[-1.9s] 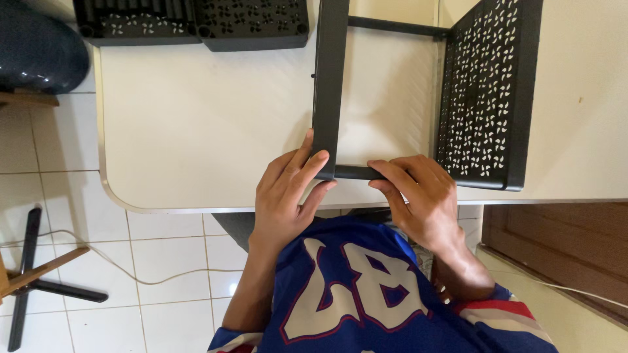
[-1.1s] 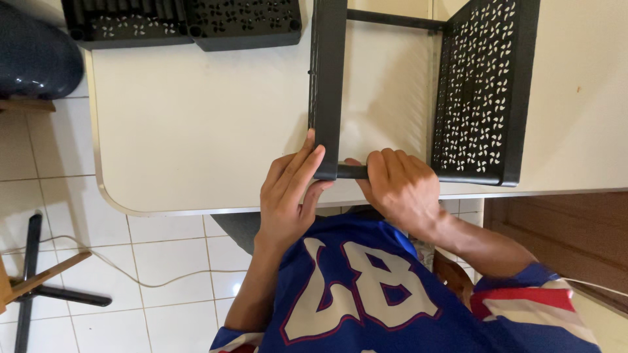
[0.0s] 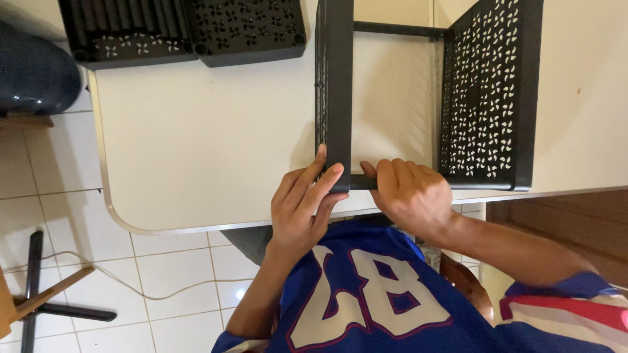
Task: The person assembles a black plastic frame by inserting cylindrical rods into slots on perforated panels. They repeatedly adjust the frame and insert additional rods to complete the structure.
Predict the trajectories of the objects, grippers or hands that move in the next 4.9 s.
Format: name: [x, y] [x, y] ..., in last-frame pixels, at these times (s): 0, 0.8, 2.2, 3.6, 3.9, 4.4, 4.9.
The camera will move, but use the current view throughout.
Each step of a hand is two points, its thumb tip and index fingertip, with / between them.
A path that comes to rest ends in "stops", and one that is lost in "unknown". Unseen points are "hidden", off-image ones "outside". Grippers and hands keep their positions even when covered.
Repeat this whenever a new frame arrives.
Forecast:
left hand: [348, 192]/[338, 163] [350, 190]/[339, 160] [349, 190]/[340, 162] [350, 190]/[327, 160] [348, 191]/[325, 162] [350, 192]/[329, 165] [347, 189]/[327, 177]
right hand: [365, 168]/[391, 187] [380, 176]/[389, 169] [360, 179]/[382, 181] [362, 188]/[376, 181] [370, 183]/[375, 180] [359, 184]/[375, 183] [373, 180]/[381, 177]

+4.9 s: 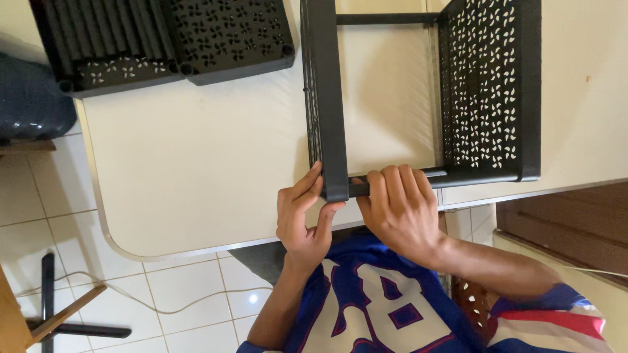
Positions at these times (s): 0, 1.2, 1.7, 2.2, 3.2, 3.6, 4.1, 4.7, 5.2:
black plastic rack frame with perforated panels and rods: [414, 96] [415, 95] [422, 95] [409, 89] [388, 84] [379, 84] [379, 86] [404, 88] [433, 93]
left hand: [341, 196]/[320, 186] [340, 194]/[323, 184] [342, 196]/[316, 183] [441, 195]/[452, 172] [467, 181]/[450, 168] [464, 180]/[451, 163] [473, 183]/[458, 166] [429, 192]/[428, 168] [347, 199]/[337, 181]
right hand: [367, 185]/[375, 183] [354, 166]/[379, 189] [365, 189]/[375, 178] [490, 185]/[535, 166] [473, 180]/[506, 150] [469, 181]/[501, 153] [470, 181]/[503, 154] [468, 181]/[498, 160] [394, 197]/[402, 174]

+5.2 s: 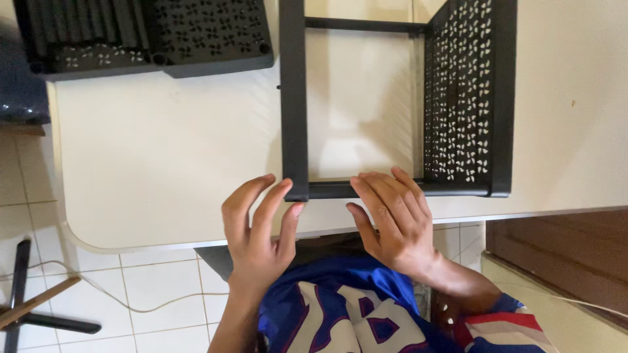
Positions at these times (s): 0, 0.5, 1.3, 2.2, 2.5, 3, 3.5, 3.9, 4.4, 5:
black plastic rack frame with perforated panels and rods: [391, 98] [383, 96] [388, 101] [399, 87] [394, 77] [444, 155] [418, 156] [425, 136] [393, 112] [388, 121]
left hand: [300, 201]/[286, 181] [308, 200]/[295, 179] [310, 200]/[299, 180] [308, 194]/[281, 173] [302, 190]/[280, 168] [295, 224]/[260, 156] [293, 292]/[192, 145] [304, 236]/[236, 167] [439, 220]/[428, 189] [539, 222]/[501, 188]
right hand: [352, 203]/[357, 179] [326, 178]/[349, 193] [330, 198]/[342, 186] [466, 193]/[505, 180] [449, 183]/[461, 174] [569, 172]/outside [587, 148]/[603, 107] outside/[619, 97] [595, 193]/[584, 135] [519, 197]/[579, 149]

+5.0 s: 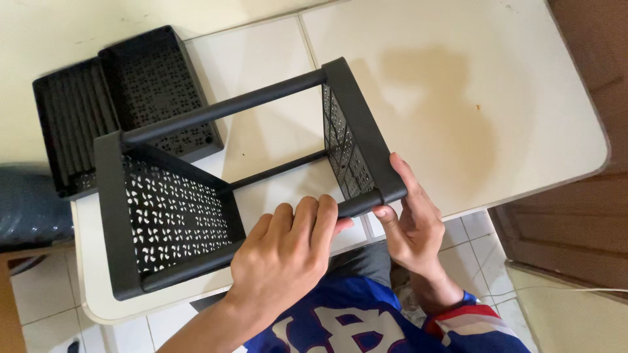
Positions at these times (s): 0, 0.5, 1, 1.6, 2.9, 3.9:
black plastic rack frame with perforated panels and rods: [245, 176] [250, 177] [245, 175] [243, 169] [230, 177] [231, 179]
left hand: [347, 218]/[318, 201] [348, 217]/[331, 191] [351, 216]/[333, 195] [248, 250]/[212, 232] [196, 272]/[146, 254] [196, 270]/[148, 254]
right hand: [376, 204]/[398, 163] [379, 204]/[399, 161] [375, 203]/[401, 161] [314, 219]/[306, 206] [222, 227]/[239, 245] [213, 227]/[242, 246]

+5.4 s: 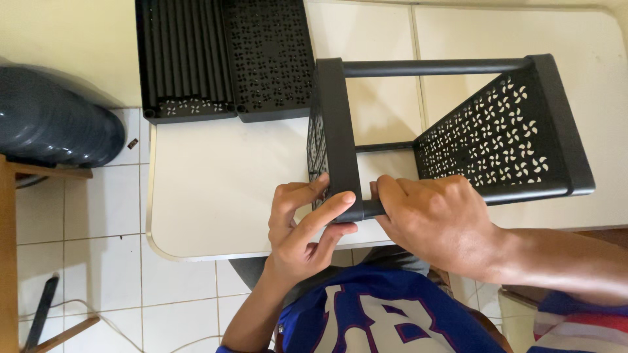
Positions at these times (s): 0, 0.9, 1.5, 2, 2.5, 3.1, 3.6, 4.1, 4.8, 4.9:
left hand: [359, 224]/[347, 196] [357, 221]/[344, 198] [355, 221]/[340, 195] [353, 222]/[341, 197] [353, 221]/[340, 198] [350, 221]/[338, 201] stops
right hand: [385, 206]/[399, 204] [391, 191]/[412, 203] [397, 199]/[390, 181] [378, 221]/[398, 204] [383, 223]/[399, 210] [382, 220]/[405, 204] [383, 223]/[402, 219] [388, 211]/[411, 185] [391, 222]/[418, 219] [392, 220]/[417, 219]

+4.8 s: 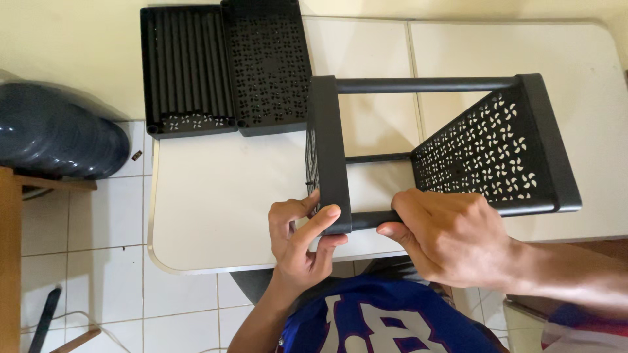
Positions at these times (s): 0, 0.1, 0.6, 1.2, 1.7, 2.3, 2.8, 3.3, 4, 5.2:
black plastic rack frame with perforated panels and rods: [440, 151] [439, 151] [448, 148] [418, 151] [411, 149] [411, 154] [409, 153] [405, 152] [446, 148] [443, 147]
left hand: [346, 226]/[334, 209] [344, 225]/[332, 209] [352, 224]/[348, 209] [480, 219]/[496, 192] [505, 212]/[471, 192] [505, 214]/[486, 199] [506, 209]/[493, 189] [508, 215]/[497, 187] [367, 228]/[355, 198] [368, 230]/[339, 198]
right hand: [386, 229]/[414, 226] [387, 228]/[412, 225] [407, 230]/[412, 200] [516, 213]/[581, 179] [497, 216]/[552, 183] [497, 216]/[550, 179] [499, 211]/[552, 179] [494, 211]/[546, 176] [435, 208]/[452, 182] [403, 214]/[413, 198]

